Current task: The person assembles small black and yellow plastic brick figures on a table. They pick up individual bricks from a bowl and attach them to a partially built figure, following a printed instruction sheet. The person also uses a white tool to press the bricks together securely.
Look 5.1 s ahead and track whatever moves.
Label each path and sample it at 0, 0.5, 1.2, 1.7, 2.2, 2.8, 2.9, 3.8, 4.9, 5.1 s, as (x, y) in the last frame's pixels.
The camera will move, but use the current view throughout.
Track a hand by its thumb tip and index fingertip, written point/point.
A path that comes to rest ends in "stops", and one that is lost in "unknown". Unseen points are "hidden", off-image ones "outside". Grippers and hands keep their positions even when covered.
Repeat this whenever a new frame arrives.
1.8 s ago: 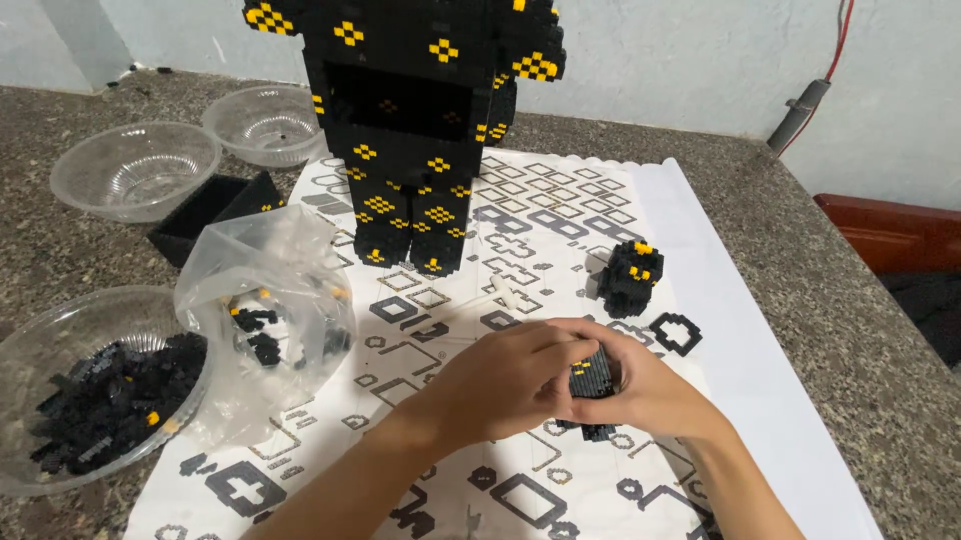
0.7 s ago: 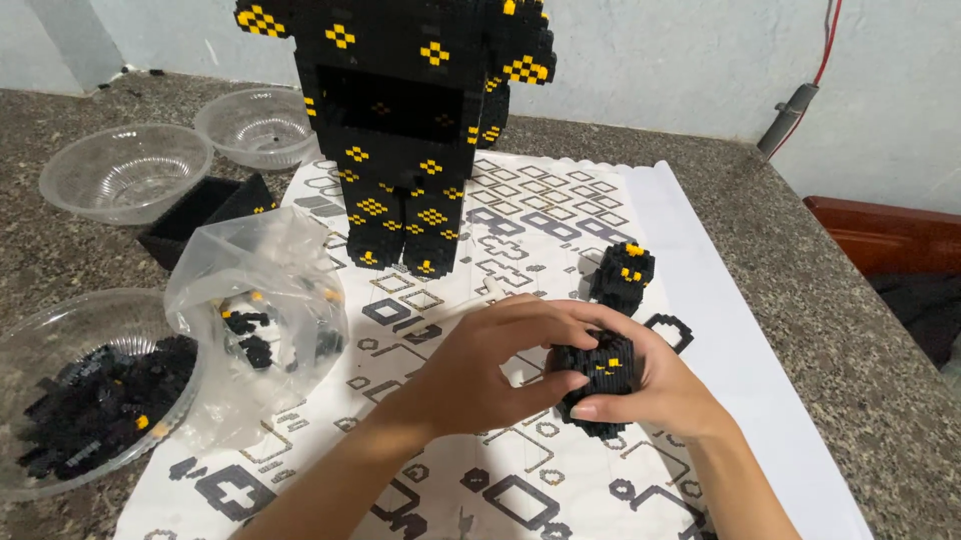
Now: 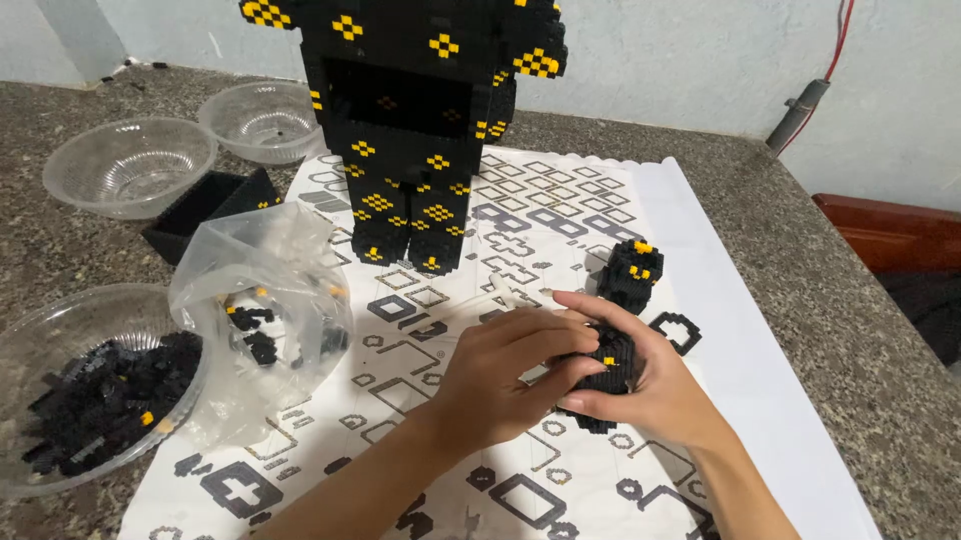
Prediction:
partly built black and yellow brick piece: (599, 376) (599, 384) (602, 384) (579, 363) (564, 362) (513, 377) (511, 380) (510, 388) (548, 294) (546, 296)
left hand: (585, 352)/(591, 347) (596, 356)/(601, 345) (605, 376)/(610, 344) (587, 356)/(594, 312) (576, 342)/(586, 294) (555, 338)/(555, 329) (554, 338)/(552, 328) (556, 343)/(553, 330) (546, 325)/(541, 305) (550, 325)/(547, 309)
right hand: (563, 401)/(556, 298) (572, 403)/(555, 293) (578, 407)/(564, 284) (581, 370)/(566, 296) (609, 339)/(591, 314) (562, 357)/(545, 327) (563, 360)/(547, 331) (561, 376)/(547, 347) (591, 332)/(574, 304) (580, 332)/(565, 300)

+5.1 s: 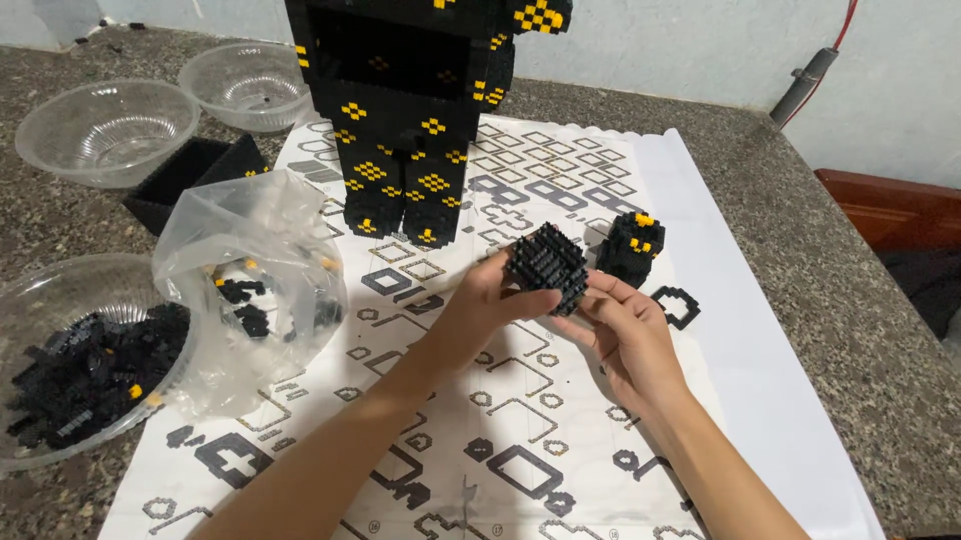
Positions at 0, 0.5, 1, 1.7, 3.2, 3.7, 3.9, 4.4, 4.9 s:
partly built black and yellow brick piece: (547, 268) (550, 274) (532, 264) (542, 264) (574, 262) (574, 270) (580, 270) (584, 279) (598, 286)
left hand: (550, 298)/(547, 282) (569, 317)/(566, 280) (502, 251)/(558, 221) (528, 287)/(564, 219) (546, 292)/(543, 212) (554, 317)/(552, 225) (566, 323)/(561, 233) (578, 340)/(574, 243) (582, 353)/(583, 254)
right hand: (581, 305)/(565, 272) (578, 312)/(573, 280) (579, 322)/(582, 262) (592, 309)/(588, 257) (586, 303)/(641, 224) (596, 299)/(652, 228) (603, 295)/(634, 243) (624, 288)/(635, 252) (639, 300)/(658, 256)

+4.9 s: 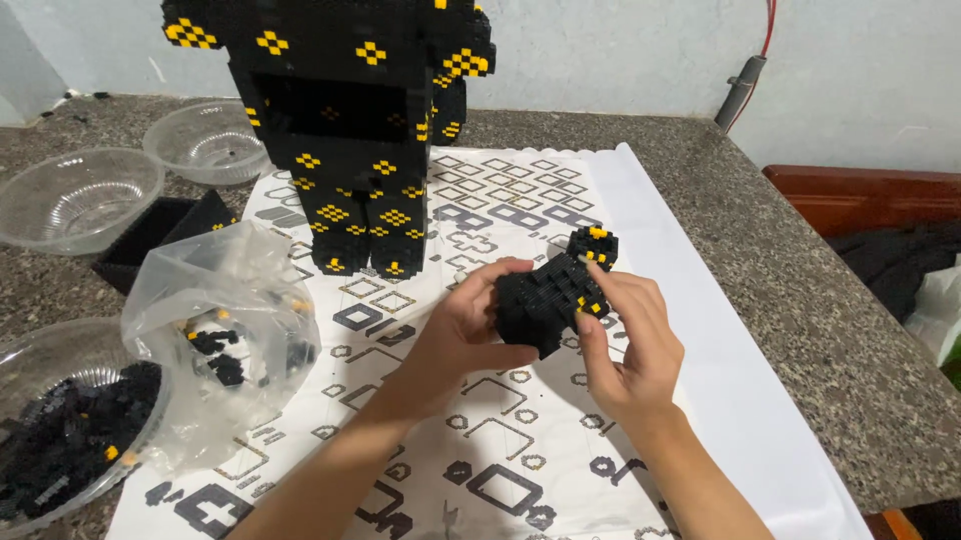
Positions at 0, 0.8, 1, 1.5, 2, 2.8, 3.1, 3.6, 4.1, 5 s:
partly built black and yellow brick piece: (547, 303) (551, 311) (548, 308) (543, 309) (551, 311) (551, 305) (538, 303) (501, 298) (505, 312) (505, 311)
left hand: (540, 369)/(533, 274) (551, 388)/(539, 261) (547, 378)/(539, 264) (529, 332)/(524, 275) (466, 284)/(464, 273) (471, 282)/(465, 275) (516, 320)/(504, 280) (480, 281)/(489, 251) (483, 303)/(504, 259) (521, 355)/(510, 266)
right hand: (584, 313)/(595, 270) (561, 324)/(579, 268) (551, 322)/(590, 248) (514, 332)/(566, 245) (516, 331)/(528, 300) (515, 328)/(548, 285) (497, 340)/(546, 284) (519, 351)/(530, 288) (524, 355)/(528, 298) (643, 277)/(649, 255)

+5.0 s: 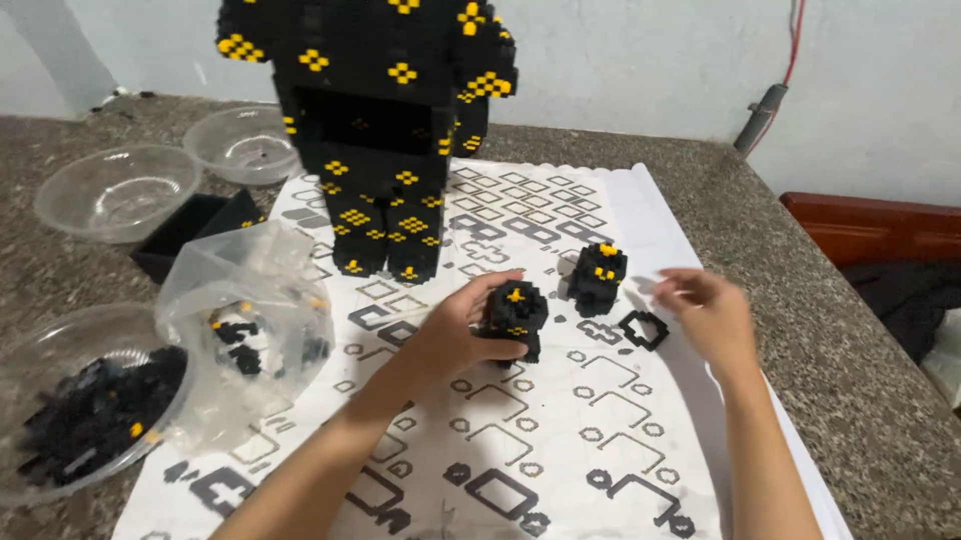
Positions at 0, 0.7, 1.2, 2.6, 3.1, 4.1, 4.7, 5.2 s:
black brick ring: (643, 330) (643, 327) (639, 327) (560, 304) (561, 300) (541, 280) (536, 285) (534, 277)
left hand: (526, 364)/(521, 278) (534, 358)/(524, 284) (527, 361)/(527, 288) (541, 332)/(545, 279) (535, 327)/(534, 267) (525, 302)/(521, 258) (515, 297)/(515, 270) (518, 302)/(517, 259)
right hand: (652, 296)/(659, 274) (643, 324)/(645, 304) (674, 320)/(664, 303) (590, 319)/(587, 291) (592, 312)/(590, 285) (598, 310)/(582, 282) (585, 317)/(572, 282) (589, 323)/(577, 280)

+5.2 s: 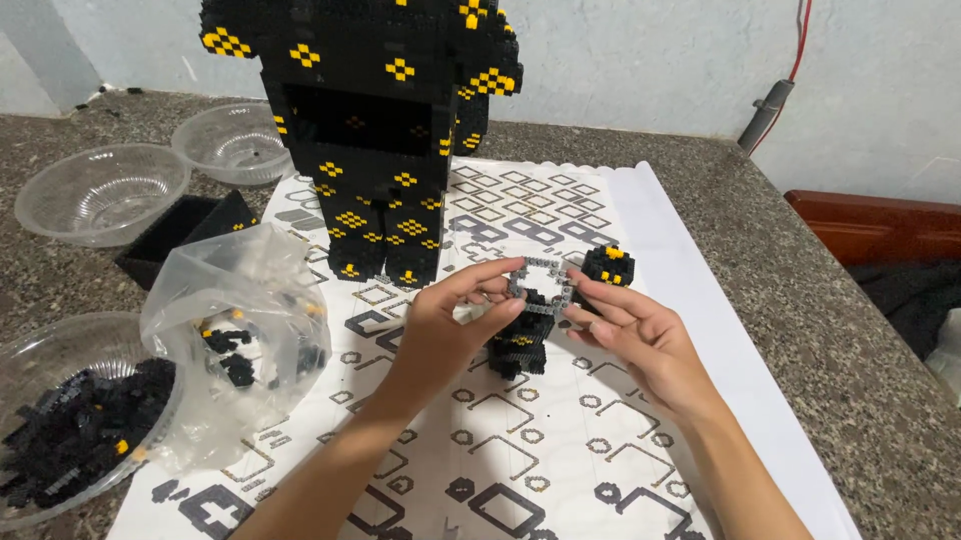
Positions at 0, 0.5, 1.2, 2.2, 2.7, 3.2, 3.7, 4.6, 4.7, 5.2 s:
black brick ring: (539, 285) (538, 283) (524, 283) (522, 286) (541, 290) (537, 295) (537, 298) (530, 299) stops
left hand: (521, 307)/(520, 262) (521, 307)/(521, 271) (500, 308)/(507, 264) (514, 307)/(522, 297) (521, 319)/(526, 295) (509, 323)/(523, 268) (508, 317)/(525, 267) (506, 299)/(515, 271) (509, 298)/(515, 272) (511, 295)/(518, 287)
right hand: (595, 329)/(582, 284) (596, 331)/(582, 281) (571, 344)/(561, 275) (543, 339)/(548, 273) (582, 312)/(571, 277) (563, 317)/(569, 279) (559, 323)/(568, 285) (558, 311)/(555, 285) (558, 311)/(554, 287) (557, 309)/(547, 286)

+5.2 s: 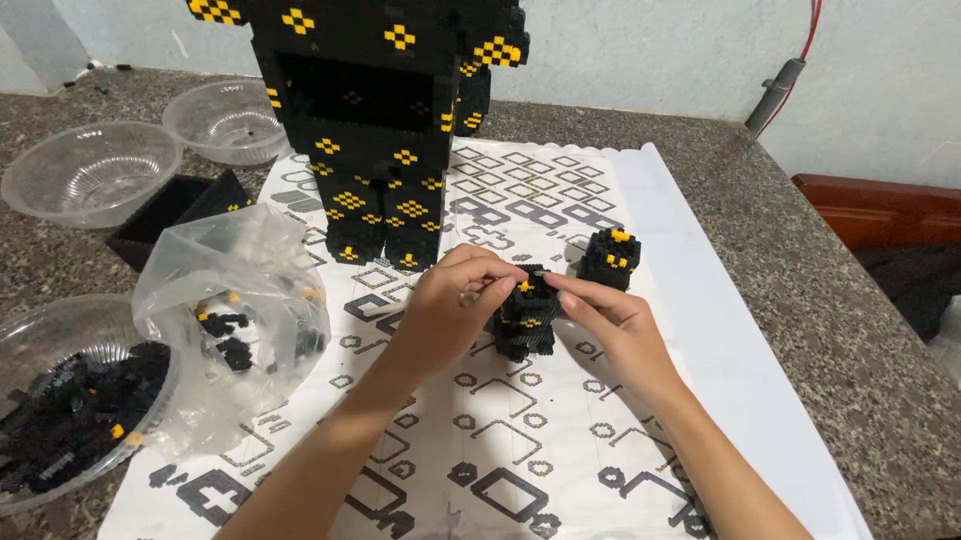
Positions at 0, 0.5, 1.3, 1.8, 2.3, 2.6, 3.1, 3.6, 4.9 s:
partly built black and yellow brick piece: (526, 316) (526, 316) (526, 316) (533, 314) (553, 319) (560, 322) (563, 325) (572, 321) (575, 325)
black brick ring: (532, 287) (534, 287) (533, 288) (537, 288) (554, 289) (561, 293) (568, 297) (576, 296) (570, 311)
left hand: (514, 278)/(522, 270) (523, 295)/(525, 280) (522, 298)/(524, 279) (519, 296)/(525, 283) (529, 293)/(535, 279) (531, 297)/(539, 274) (541, 314)/(544, 287) (555, 321)/(561, 297) (556, 352)/(557, 335)
right hand: (562, 293)/(552, 269) (563, 301)/(553, 279) (565, 305)/(555, 282) (520, 355)/(533, 272) (538, 344)/(550, 274) (545, 349)/(551, 276) (552, 357)/(552, 312) (565, 335)/(558, 318) (551, 369)/(553, 290)

